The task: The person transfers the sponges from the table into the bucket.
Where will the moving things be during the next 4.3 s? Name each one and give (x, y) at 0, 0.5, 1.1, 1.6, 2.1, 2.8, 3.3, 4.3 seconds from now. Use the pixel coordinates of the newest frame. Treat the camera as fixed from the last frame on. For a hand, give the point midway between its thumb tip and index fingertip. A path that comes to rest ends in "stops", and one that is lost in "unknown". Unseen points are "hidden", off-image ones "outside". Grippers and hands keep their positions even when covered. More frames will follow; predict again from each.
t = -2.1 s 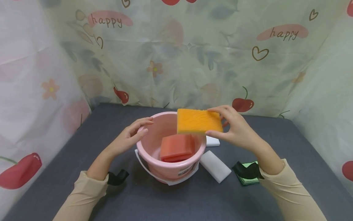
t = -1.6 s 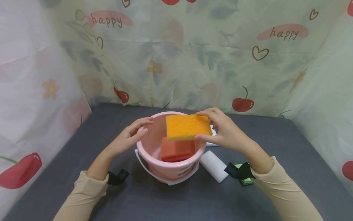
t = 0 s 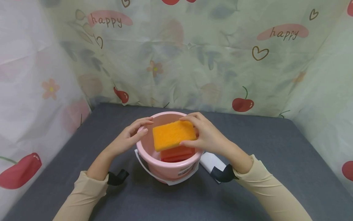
orange sponge: (174, 135) (170, 138) (160, 148) stops
right hand: (180, 131) (176, 133) (168, 140) (173, 139) (192, 129) (210, 122) (211, 125) (208, 134)

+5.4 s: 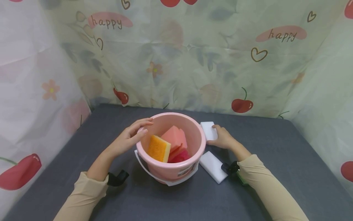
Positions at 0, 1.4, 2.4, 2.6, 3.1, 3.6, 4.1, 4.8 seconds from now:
white sponge: (209, 131) (218, 115) (205, 111) (200, 114) (190, 119) (184, 125) (182, 129) (180, 133)
right hand: (209, 133) (217, 118) (206, 117) (202, 119) (193, 125) (189, 130) stops

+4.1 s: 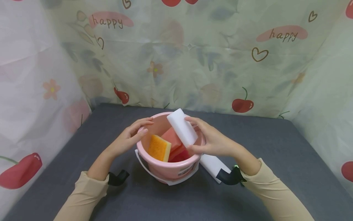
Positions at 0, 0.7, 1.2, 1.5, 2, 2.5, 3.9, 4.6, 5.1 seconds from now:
white sponge: (213, 166) (213, 166) (213, 166) (213, 166) (213, 166) (213, 166) (221, 162) (226, 152) (229, 143)
right hand: (187, 133) (188, 132) (202, 125) (207, 126) (207, 140) (203, 151) (209, 148) (216, 139) (220, 130)

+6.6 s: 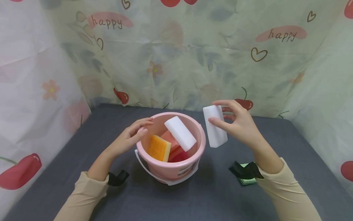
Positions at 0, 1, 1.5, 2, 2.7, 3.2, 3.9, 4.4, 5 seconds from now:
white sponge: (215, 126) (195, 129) (190, 138) (188, 145) (175, 155) stops
right hand: (211, 112) (196, 115) (191, 124) (188, 135) (180, 150) (205, 133) (227, 141) (242, 156) (250, 162)

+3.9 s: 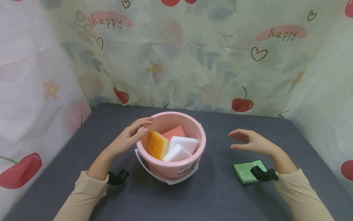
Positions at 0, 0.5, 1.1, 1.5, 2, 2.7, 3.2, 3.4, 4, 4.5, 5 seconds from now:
green sponge: (250, 172) (250, 172) (251, 172) (251, 173) (250, 163) (241, 144) (236, 135) (234, 132) (224, 120) (211, 117) (199, 118)
right hand: (227, 141) (242, 155) (250, 162) (251, 159) (253, 152) (249, 138) (247, 129) (245, 127) (237, 117) (225, 112) (213, 113)

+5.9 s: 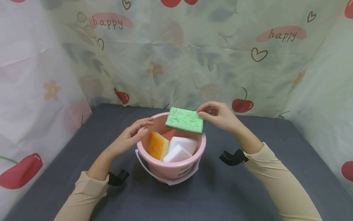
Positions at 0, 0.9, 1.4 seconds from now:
green sponge: (185, 120) (176, 126) (176, 126)
right hand: (197, 114) (189, 117) (198, 114)

